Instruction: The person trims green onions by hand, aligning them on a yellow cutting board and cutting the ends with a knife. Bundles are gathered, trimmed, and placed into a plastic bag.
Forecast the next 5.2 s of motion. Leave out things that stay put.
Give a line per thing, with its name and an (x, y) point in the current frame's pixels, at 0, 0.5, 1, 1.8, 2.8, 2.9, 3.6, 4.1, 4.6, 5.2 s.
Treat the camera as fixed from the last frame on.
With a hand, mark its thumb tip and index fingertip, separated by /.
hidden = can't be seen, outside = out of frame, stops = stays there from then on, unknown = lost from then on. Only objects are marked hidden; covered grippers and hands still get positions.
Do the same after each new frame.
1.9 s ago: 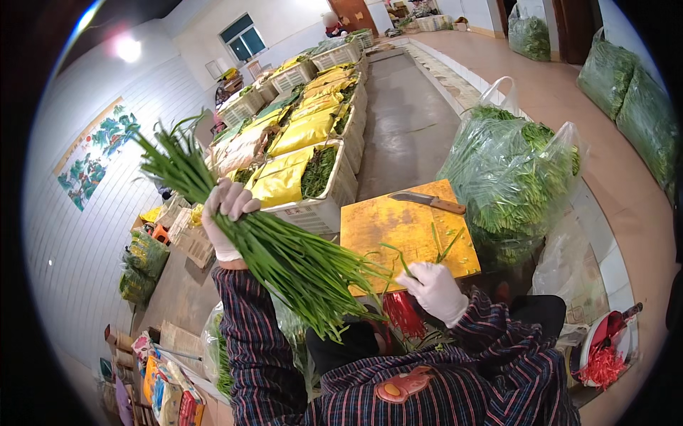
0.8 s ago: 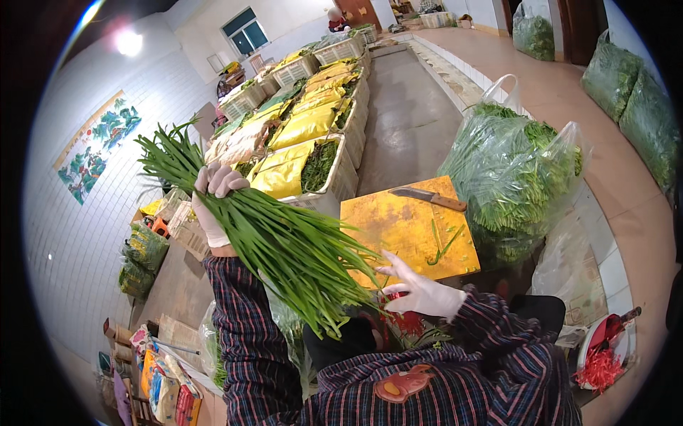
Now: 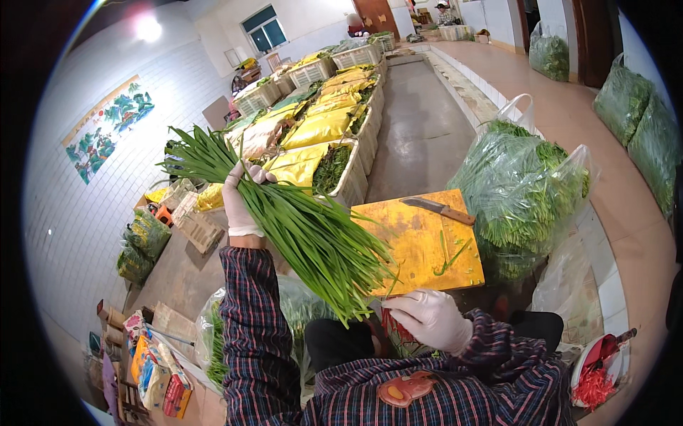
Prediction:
bunch of green onions: (277, 211) (287, 208) (289, 220) (297, 244) (296, 235) (294, 232) (296, 223) (293, 217) (289, 211) (291, 211)
left hand: (240, 163)/(243, 171) (255, 173)/(259, 182) (252, 189)/(256, 196) (247, 204)/(251, 214) (251, 191)/(254, 201) (252, 189)/(256, 198) (262, 182)/(267, 186) (255, 178)/(265, 179) (249, 175)/(258, 175) (245, 174)/(252, 176)
right hand: (393, 316)/(389, 302) (378, 244)/(385, 228) (373, 242)/(367, 241) (427, 280)/(413, 270) (420, 333)/(422, 326) (400, 320)/(397, 311) (404, 296)/(406, 283) (410, 325)/(411, 303) (433, 327)/(439, 324) (385, 296)/(385, 306)

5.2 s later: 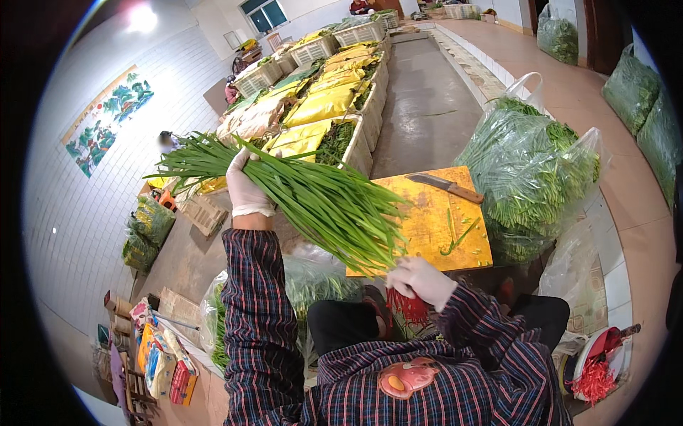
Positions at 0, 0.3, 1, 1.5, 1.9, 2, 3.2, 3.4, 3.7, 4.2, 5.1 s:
bunch of green onions: (290, 190) (290, 194) (384, 222) (418, 238) (417, 240) (419, 239) (390, 245) (392, 247) (393, 249) (395, 247) (378, 239)
left hand: (241, 152)/(249, 155) (249, 152)/(253, 157) (374, 168)/(376, 174) (401, 190)/(383, 186) (387, 283)/(389, 285) (398, 286)/(403, 287) (397, 279)/(416, 278) (398, 280)/(417, 281) (399, 278)/(422, 278) (410, 277)/(423, 277) (392, 263)/(406, 263)
right hand: (390, 278)/(389, 288) (457, 227)/(447, 227) (439, 271)/(404, 281) (434, 280)/(418, 289) (436, 274)/(419, 283) (433, 276)/(419, 285) (448, 303)/(470, 299) (436, 295)/(443, 305) (414, 292)/(420, 315) (413, 313)/(420, 309) (439, 328)/(446, 327)

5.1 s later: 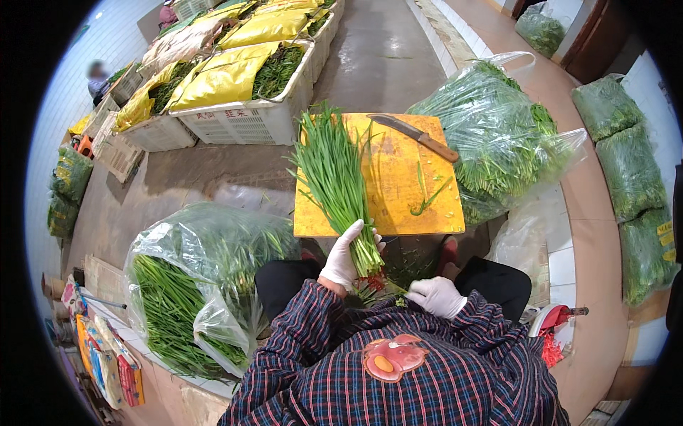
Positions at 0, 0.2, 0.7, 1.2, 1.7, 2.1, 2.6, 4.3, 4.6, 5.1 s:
bunch of green onions: (338, 190) (331, 185) (288, 186) (258, 197) (255, 200) (254, 196) (245, 163) (376, 150) (364, 139) (364, 139)
thin red tie string: hidden hidden hidden hidden hidden hidden (380, 173) (408, 175) (407, 175) hidden
left hand: (357, 222)/(372, 222) (345, 219)/(362, 217) (303, 221)/(324, 209) (270, 228)/(293, 210) (272, 236)/(295, 219) (272, 235)/(295, 220) (270, 215)/(295, 197) (390, 189)/(363, 183) (353, 185)/(350, 177) (380, 187)/(378, 188)
right hand: (408, 298)/(414, 296) (427, 291)/(440, 277) (408, 257)/(409, 255) (339, 269)/(344, 255) (339, 252)/(349, 244) (332, 267)/(333, 277) (390, 170)/(381, 176) (403, 185)/(404, 187) (404, 184)/(406, 186) (428, 182)/(429, 184)

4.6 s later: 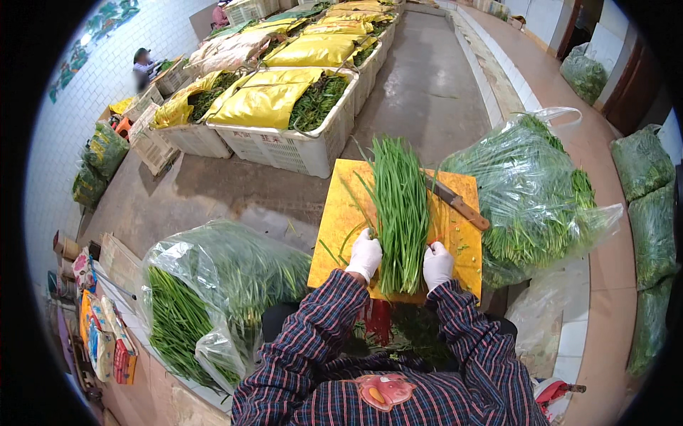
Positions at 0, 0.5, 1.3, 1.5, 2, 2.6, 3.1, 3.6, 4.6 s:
bunch of green onions: hidden hidden hidden hidden (179, 306) (193, 302) (187, 306) (190, 308) (182, 316)
left hand: (375, 240)/(374, 230) (401, 250)/(400, 249) (190, 262)/(173, 272) (190, 262)/(175, 267) (175, 297)/(166, 286) (196, 304)/(173, 293) (158, 294)/(159, 288) (168, 290)/(165, 279) (166, 299)/(157, 289)
right hand: (427, 246)/(429, 247) (450, 251)/(451, 252) (248, 301)/(247, 289) (218, 315)/(221, 306) (162, 286)/(171, 296) (160, 265)/(167, 259) (172, 279)/(175, 268) (170, 286)/(166, 257) (171, 296)/(164, 278)

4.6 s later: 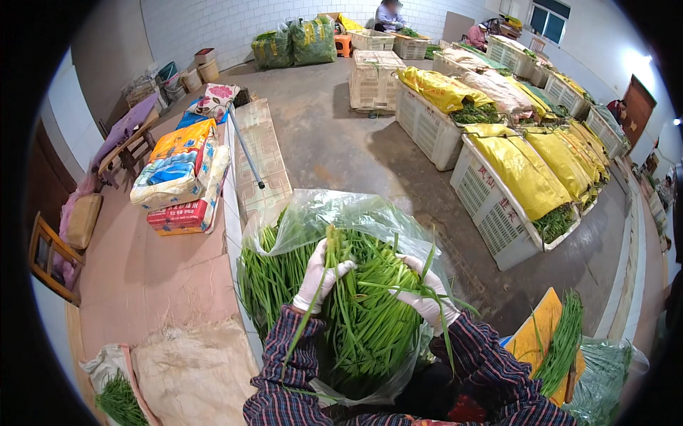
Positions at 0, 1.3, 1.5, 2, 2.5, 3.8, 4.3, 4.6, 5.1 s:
bunch of green onions: (368, 304) (368, 309) (370, 314) (371, 314) (371, 323) (372, 318) (398, 310) (532, 267) (531, 148)
left hand: (359, 267)/(344, 239) (368, 280)/(365, 242) (370, 289)/(375, 251) (370, 286)/(370, 253) (372, 299)/(373, 264) (375, 288)/(364, 269) (315, 235)/(309, 235) (313, 241)/(293, 235) (532, 389)/(556, 307)
right hand: (392, 284)/(394, 255) (387, 287)/(392, 262) (393, 298)/(392, 268) (380, 287)/(388, 267) (382, 301)/(389, 274) (378, 283)/(381, 269) (464, 275)/(466, 270) (610, 194)/(604, 177) (604, 84)/(604, 81)

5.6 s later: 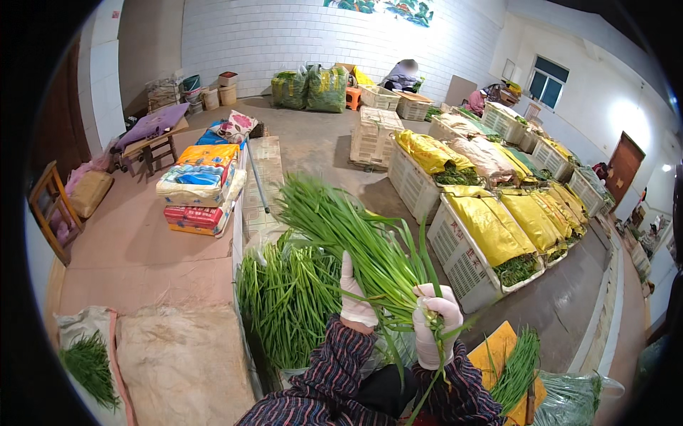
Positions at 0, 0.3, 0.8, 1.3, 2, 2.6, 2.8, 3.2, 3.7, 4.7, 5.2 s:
bunch of green onions: (361, 247) (341, 289) (382, 287) (522, 266) (557, 290) (502, 335) (479, 324) (455, 287) (508, 287) (498, 296) (503, 286)
left hand: (344, 253)/(375, 240) (341, 298)/(360, 294) (400, 323)/(410, 301) (497, 337)/(498, 304) (560, 314)/(567, 294) (559, 275)/(555, 279) (533, 263)/(532, 272) (483, 225)/(484, 233) (541, 239)/(539, 244) (530, 227)/(532, 230) (514, 217)/(518, 224)
right hand: (410, 307)/(423, 303) (384, 371)/(383, 352) (407, 328)/(438, 273) (514, 283)/(517, 257) (537, 332)/(567, 259) outside/(470, 397) outside/(439, 423) outside (540, 387)/(548, 382) outside (478, 407)/(460, 411)

